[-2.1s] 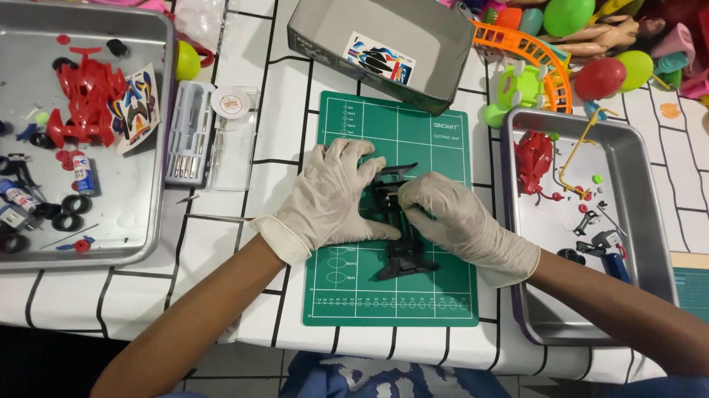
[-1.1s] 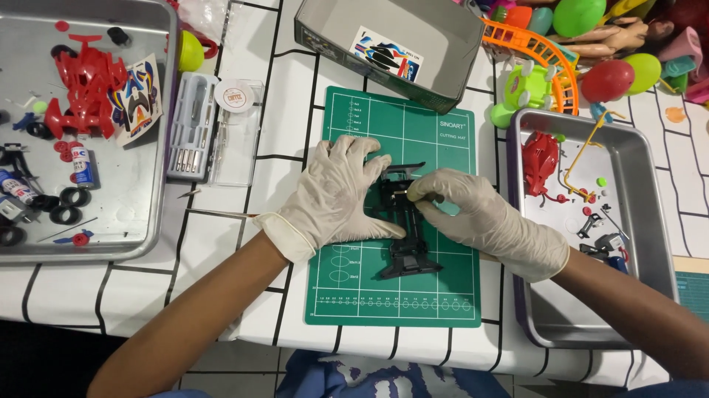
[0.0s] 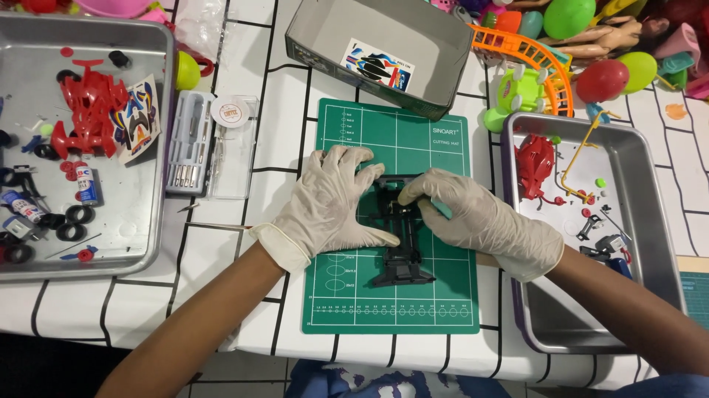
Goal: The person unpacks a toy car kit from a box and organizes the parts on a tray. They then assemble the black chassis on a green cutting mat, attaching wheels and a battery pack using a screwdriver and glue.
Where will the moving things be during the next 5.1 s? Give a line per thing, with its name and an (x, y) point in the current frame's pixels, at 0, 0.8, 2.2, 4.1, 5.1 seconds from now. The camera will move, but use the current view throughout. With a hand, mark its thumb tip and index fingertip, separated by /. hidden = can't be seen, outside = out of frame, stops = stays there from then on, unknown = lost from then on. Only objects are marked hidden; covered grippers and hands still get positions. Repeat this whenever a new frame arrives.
left hand: (396, 248)/(377, 174) (399, 212)/(407, 142) (315, 241)/(355, 238) (466, 376)/(457, 338) (439, 331)/(439, 334)
right hand: (417, 207)/(401, 202) (666, 276)/(603, 225) (643, 219)/(624, 207) outside/(612, 397) (453, 330)/(457, 324)

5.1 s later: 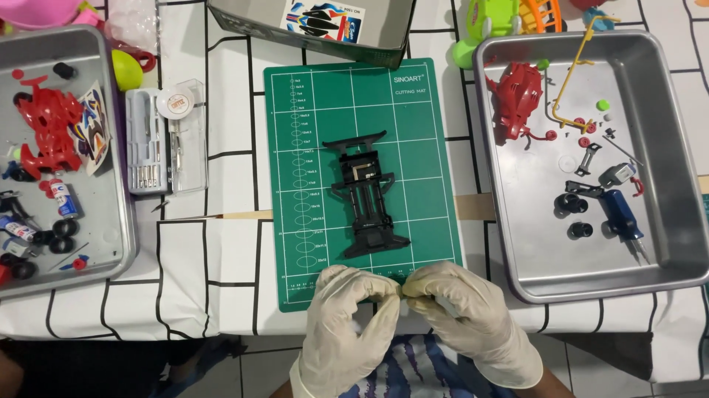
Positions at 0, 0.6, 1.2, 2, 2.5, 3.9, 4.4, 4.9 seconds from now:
black toy car chassis: (367, 197) (364, 191) (365, 187) (371, 187) (371, 187) (375, 186) stops
left hand: (393, 297)/(392, 300) (373, 238)/(367, 226) (365, 214)/(351, 227) (339, 209)/(355, 223) (343, 215)/(350, 231) (361, 206)/(353, 221) (370, 202)/(359, 211) (371, 206)/(362, 207)
right hand: (411, 293)/(412, 287) (396, 236)/(395, 228) (385, 217)/(382, 212) (392, 223)/(396, 211) (397, 221)/(393, 213) (405, 218)/(399, 216) (402, 224)/(396, 218) (409, 222)/(406, 216)

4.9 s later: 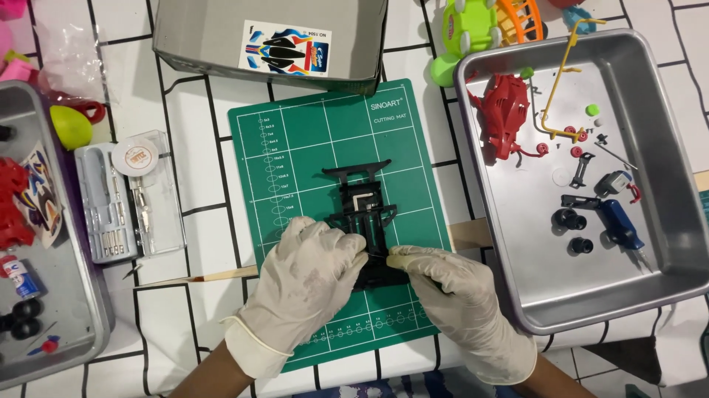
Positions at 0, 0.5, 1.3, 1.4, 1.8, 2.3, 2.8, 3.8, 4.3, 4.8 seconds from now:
small silver motor with blue cap: (613, 184) (613, 184) (613, 184) (613, 184) (613, 184) (611, 191) (653, 136) (631, 112) (636, 116) (626, 117)
left hand: (361, 252)/(352, 254) (365, 251)/(355, 241) (349, 337)/(314, 274) (353, 338)/(318, 277) (367, 356)/(322, 280) (372, 373)/(327, 278) (358, 373)/(308, 274) (308, 318)/(273, 254) unknown
right hand: (404, 268)/(401, 265) (403, 326)/(389, 301) (545, 326)/(573, 306) (564, 340)/(576, 321) (673, 241)/(660, 202) (622, 194)/(592, 183) (631, 149)/(628, 130) (614, 119)/(633, 97) (616, 120)/(629, 98) (613, 129)/(625, 109)

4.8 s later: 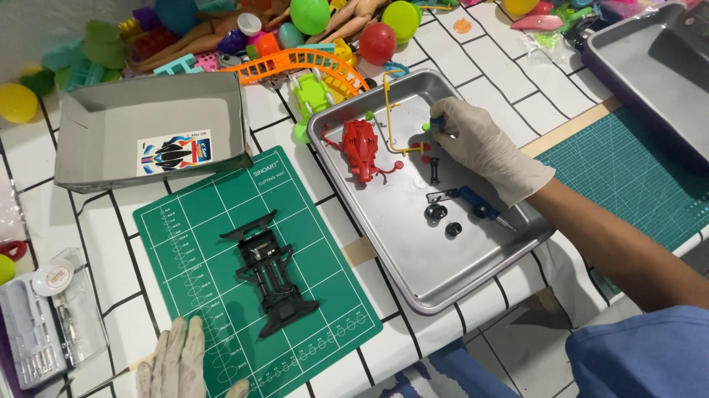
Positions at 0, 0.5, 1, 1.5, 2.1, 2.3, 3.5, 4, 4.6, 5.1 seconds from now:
small silver motor with blue cap: (439, 123) (455, 110) (498, 133) (358, 314) (327, 310) (335, 296) (342, 310) (341, 323) (339, 323) (340, 331)
tiny white pinion gear: hidden hidden hidden hidden hidden (305, 329) (327, 329) (326, 350) (330, 347) (336, 361)
right hand: (436, 133)/(433, 117) (445, 127)/(454, 99) (479, 142)/(507, 119) (353, 332)/(369, 293) (333, 318)/(331, 291) (347, 300)/(342, 277) (354, 319)/(361, 286) (354, 327)/(354, 295) (357, 324)/(348, 295) (357, 330)/(345, 301)

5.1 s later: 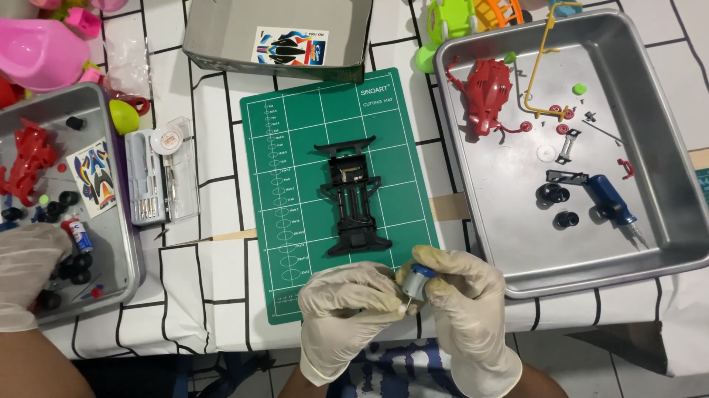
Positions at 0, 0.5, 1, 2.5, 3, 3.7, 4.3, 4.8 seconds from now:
small silver motor with blue cap: (417, 282) (417, 292) (416, 292) (408, 298) (412, 301) (413, 296) (405, 317) (405, 321)
tiny white pinion gear: (403, 308) (406, 318) (404, 314) hidden hidden hidden (400, 340) hidden
left hand: (416, 314)/(398, 307) (404, 323)/(391, 298) (412, 319)/(399, 306) (411, 321)/(400, 317) (415, 325)/(404, 319) (415, 321)/(403, 316) (406, 344)/(380, 289) (409, 336)/(395, 293)
right hand: (432, 287)/(425, 253) (433, 299)/(430, 267) (425, 297)/(428, 269) (415, 301)/(414, 280) (419, 303)/(417, 278) (420, 298)/(419, 271) (415, 312)/(412, 294) (409, 317)/(414, 303)

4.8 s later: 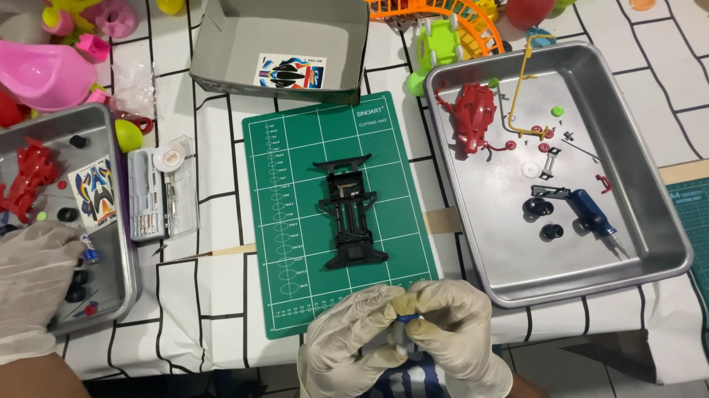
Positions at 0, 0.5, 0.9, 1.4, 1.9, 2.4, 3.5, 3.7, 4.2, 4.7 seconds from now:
black toy car chassis: (349, 212) (349, 212) (349, 212) (349, 212) (349, 212) (349, 212) (350, 215) (356, 216) (361, 217) (365, 217)
small silver motor with blue cap: (404, 331) (398, 329) (399, 324) (402, 285) (379, 299) (370, 295) (330, 177) (338, 163) (331, 183) (337, 187)
tiny white pinion gear: hidden hidden hidden hidden hidden (346, 298) (320, 178) (329, 163) (321, 185) (325, 190)
left hand: (408, 345)/(395, 303) (398, 338)/(386, 306) (401, 333)/(389, 305) (402, 309)/(379, 283) (361, 296)/(361, 278) (359, 304)/(363, 276) (321, 188)/(309, 141) (325, 200)/(319, 148) (331, 206)/(330, 165) (336, 210)/(331, 167)
right hand: (408, 326)/(412, 313) (391, 324)/(409, 319) (396, 321)/(406, 315) (411, 288)/(407, 254) (390, 314)/(396, 281) (379, 302)/(386, 280) (336, 182)/(330, 173) (346, 177)/(338, 163) (338, 189)/(333, 182) (348, 193)/(341, 192)

